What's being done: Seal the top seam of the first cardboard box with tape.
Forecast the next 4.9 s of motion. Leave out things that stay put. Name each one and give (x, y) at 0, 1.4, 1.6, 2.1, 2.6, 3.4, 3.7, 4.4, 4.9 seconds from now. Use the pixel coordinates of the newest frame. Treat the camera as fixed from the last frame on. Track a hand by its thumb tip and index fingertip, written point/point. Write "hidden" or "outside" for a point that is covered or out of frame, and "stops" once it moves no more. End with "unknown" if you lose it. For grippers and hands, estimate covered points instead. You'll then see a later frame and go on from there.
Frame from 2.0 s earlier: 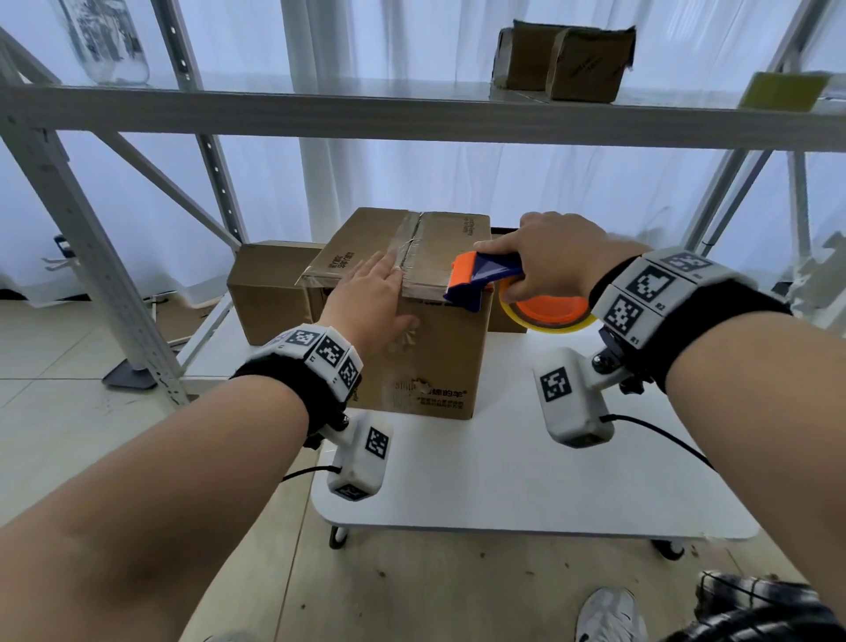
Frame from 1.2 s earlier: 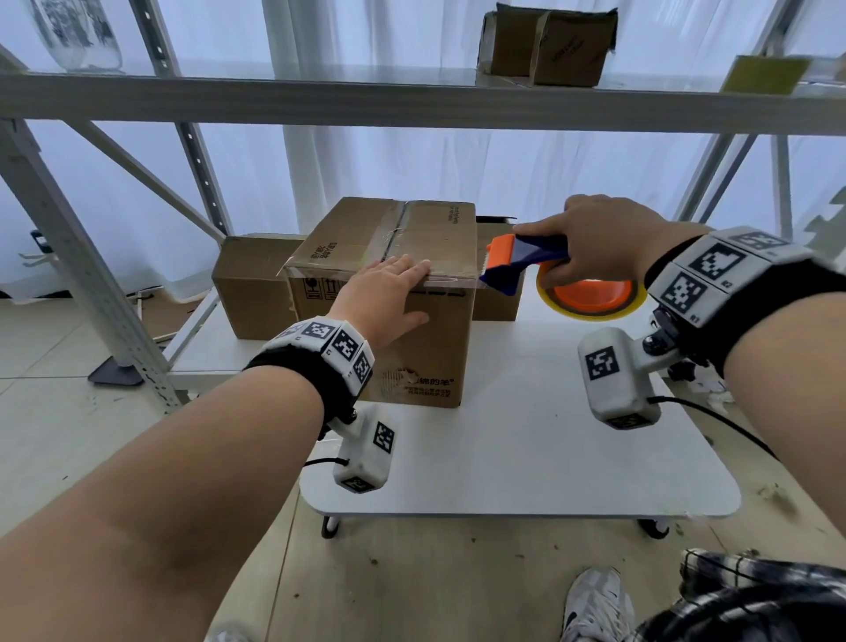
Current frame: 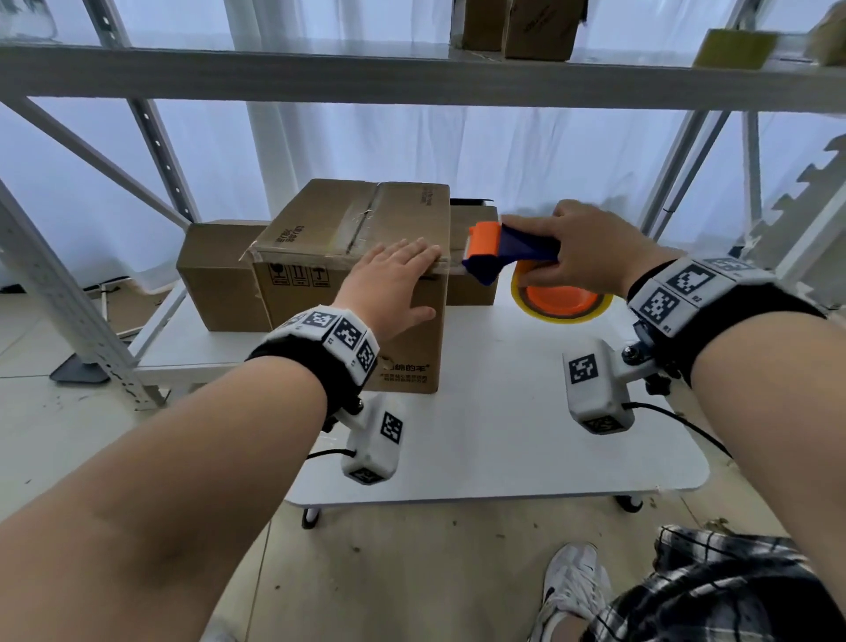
orange and blue tape dispenser: (539, 270) (560, 296) (572, 302) (562, 307) (585, 344) (527, 367) (528, 385) (504, 406) (504, 406)
left hand: (436, 307)/(438, 239) (432, 290)/(447, 241) (438, 289)/(453, 244) (434, 285)/(448, 241) (434, 285)/(443, 240) (428, 281)/(443, 241) (449, 278)/(463, 237) (316, 249)/(324, 238) (279, 252)/(287, 259)
right hand: (519, 274)/(502, 214) (534, 298)/(507, 246) (547, 302)/(523, 250) (551, 317)/(534, 258) (569, 339)/(551, 305) (521, 350)/(532, 367) (521, 368)/(536, 370) (356, 244)/(348, 236) (294, 241)/(341, 276)

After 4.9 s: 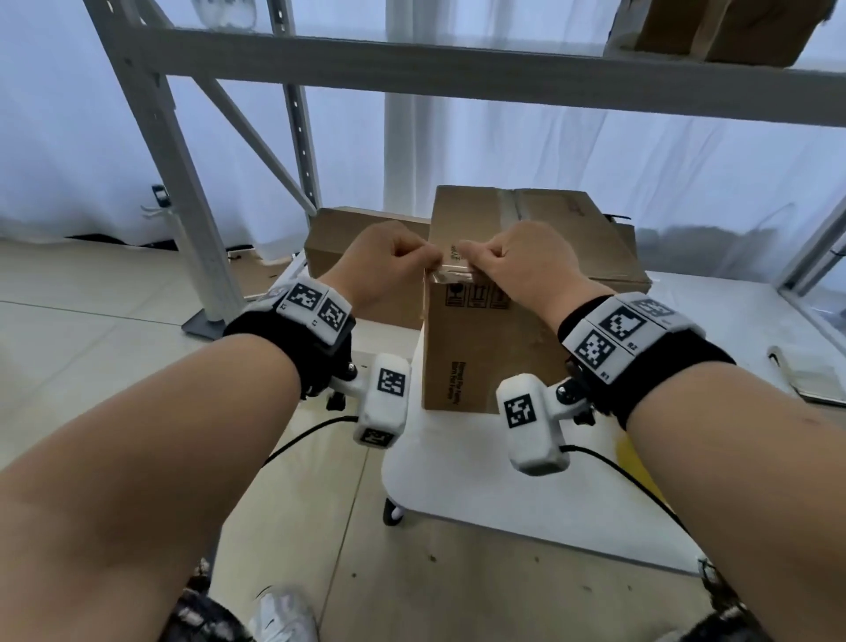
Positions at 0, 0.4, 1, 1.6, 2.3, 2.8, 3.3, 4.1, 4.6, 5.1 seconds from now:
left hand: (438, 251)/(442, 259) (423, 260)/(433, 259) (439, 289)/(436, 267) (433, 252)/(444, 259) (436, 282)/(443, 264) (451, 282)/(457, 257) (433, 268)/(448, 233) (478, 290)/(483, 241) (474, 263)/(468, 224) (502, 271)/(502, 235)
right hand: (458, 242)/(494, 284) (465, 239)/(494, 283) (468, 247)/(497, 291) (471, 247)/(478, 280) (464, 251)/(481, 291) (470, 256)/(469, 281) (472, 300)/(461, 245) (501, 282)/(493, 246) (505, 285)/(490, 245) (547, 259)/(536, 264)

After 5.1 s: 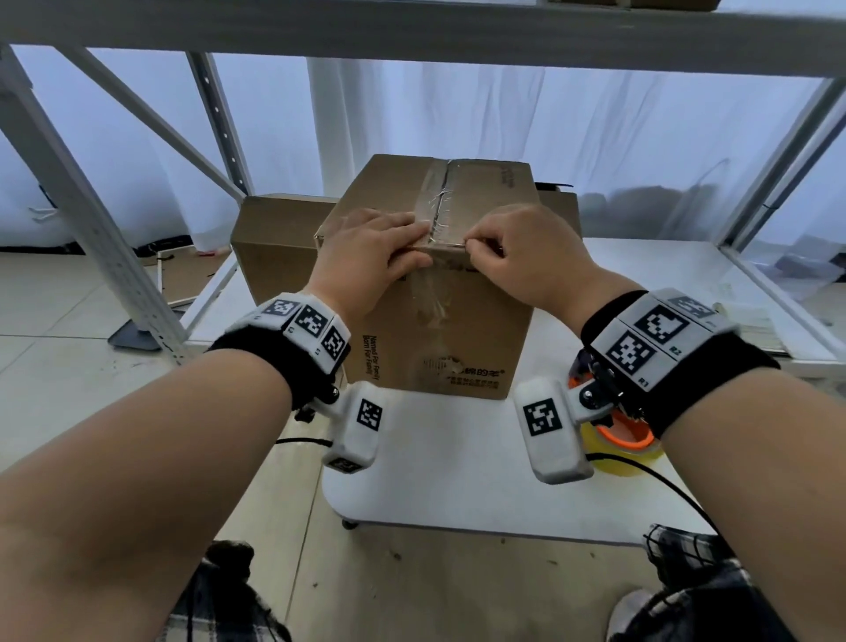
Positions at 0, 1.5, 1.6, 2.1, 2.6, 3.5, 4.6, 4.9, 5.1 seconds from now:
left hand: (428, 255)/(426, 215) (501, 245)/(502, 208) (523, 247)/(525, 218) (507, 249)/(504, 209) (544, 251)/(554, 235) (534, 253)/(538, 229) (532, 255)/(539, 227) (515, 276)/(537, 227) (524, 288)/(537, 227)
right hand: (471, 238)/(462, 244) (583, 204)/(562, 194) (586, 208)/(563, 198) (582, 217)/(562, 204) (596, 223)/(566, 221) (580, 217)/(554, 231) (551, 277)/(561, 260) (545, 273)/(562, 249) (546, 277)/(557, 249)

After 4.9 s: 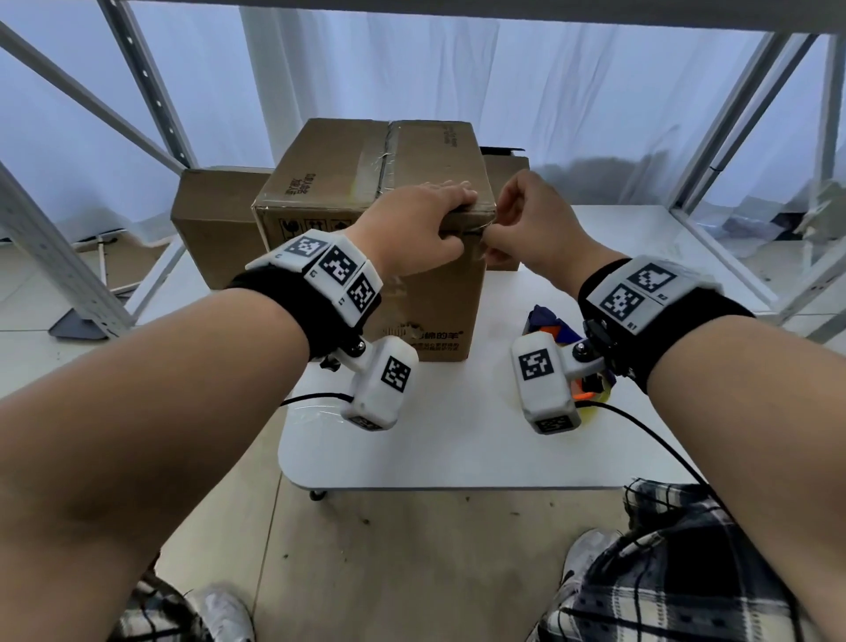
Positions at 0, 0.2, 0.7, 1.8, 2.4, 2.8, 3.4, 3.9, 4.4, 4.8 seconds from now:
large brown cardboard box: (382, 238) (382, 238) (382, 238) (368, 236) (354, 262) (347, 262) (398, 243) (393, 249) (365, 258) (418, 253)
left hand: (454, 236)/(475, 185) (464, 247)/(476, 185) (476, 248)/(469, 195) (381, 226)/(375, 175) (370, 235)/(377, 204) (318, 203)/(325, 189) (323, 219)/(307, 195) (371, 255)/(386, 231) (352, 249)/(356, 195) (453, 248)/(424, 203)
right hand: (485, 232)/(498, 206) (486, 235)/(494, 206) (472, 222)/(487, 202) (438, 196)/(461, 202) (377, 193)/(409, 196) (355, 209)/(403, 212) (497, 221)/(479, 185) (414, 205)/(418, 184) (423, 250)/(417, 213) (546, 244)/(537, 252)

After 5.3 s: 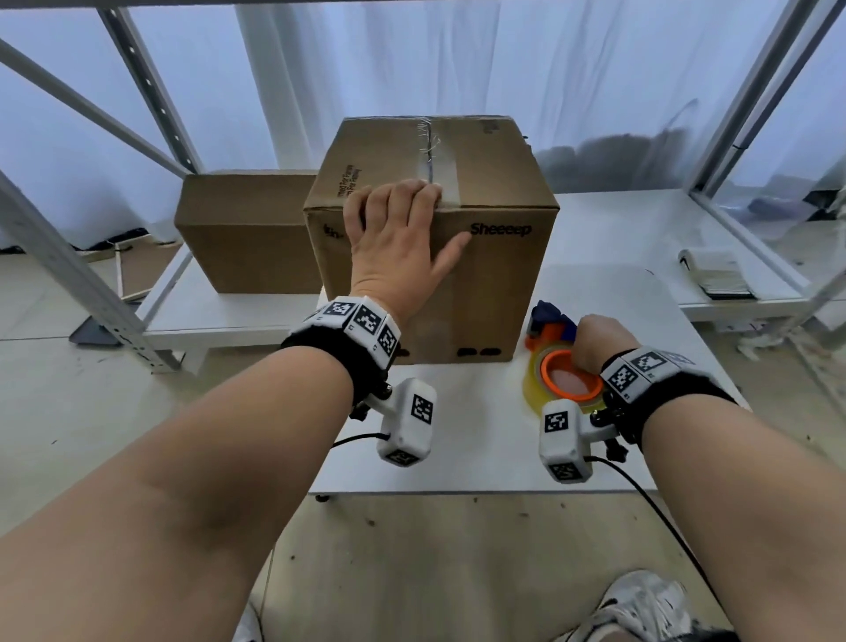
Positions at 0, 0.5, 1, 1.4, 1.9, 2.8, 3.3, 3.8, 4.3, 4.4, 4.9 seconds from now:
orange and blue tape dispenser: (560, 364) (597, 339) (446, 271) (417, 286) (426, 288) (352, 291) (358, 297) (375, 298) (393, 280) (371, 229) (367, 143)
left hand: (463, 234)/(431, 197) (446, 220)/(437, 190) (345, 122)/(388, 226) (354, 217)/(360, 242) (367, 240)/(372, 256) (300, 233)/(303, 247) (313, 270)/(312, 270) (276, 238)/(268, 239) (254, 198)/(231, 217) (248, 181)/(227, 205) (269, 164)/(239, 194)
right hand: (578, 350)/(581, 346) (609, 337)/(604, 318) (471, 258)/(474, 223) (449, 274)/(451, 229) (452, 274)/(452, 221) (387, 305)/(404, 223) (391, 308)/(393, 235) (409, 305)/(418, 236) (420, 275)/(394, 176) (421, 237)/(382, 139) (383, 175)/(345, 138)

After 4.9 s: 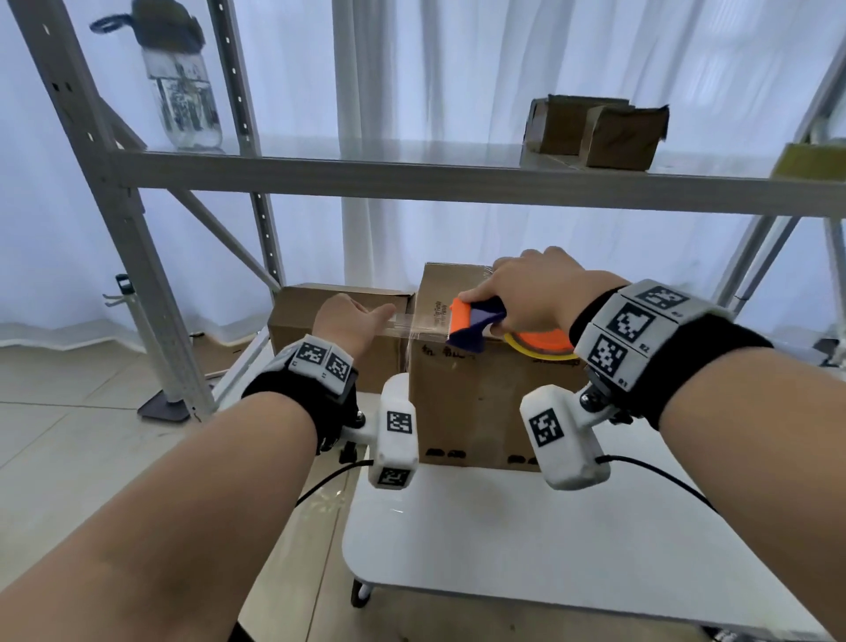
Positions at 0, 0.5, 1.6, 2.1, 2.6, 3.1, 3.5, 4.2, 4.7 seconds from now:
orange and blue tape dispenser: (516, 327) (512, 330) (507, 333) (510, 335) (510, 332) (544, 331) (541, 333) (529, 336) (548, 334)
left hand: (393, 303)/(372, 322) (394, 323)/(373, 341) (381, 362)/(361, 353) (423, 369)/(423, 319) (419, 355)/(442, 318) (423, 354)/(439, 317) (457, 355)/(459, 314) (429, 345)/(440, 311) (441, 358)/(440, 314)
right hand: (480, 321)/(452, 293) (478, 325)/(449, 297) (478, 327)/(448, 299) (477, 328)/(448, 299) (479, 330)/(449, 299) (512, 331)/(482, 297) (508, 332)/(481, 297) (492, 327)/(471, 296) (524, 339)/(483, 295)

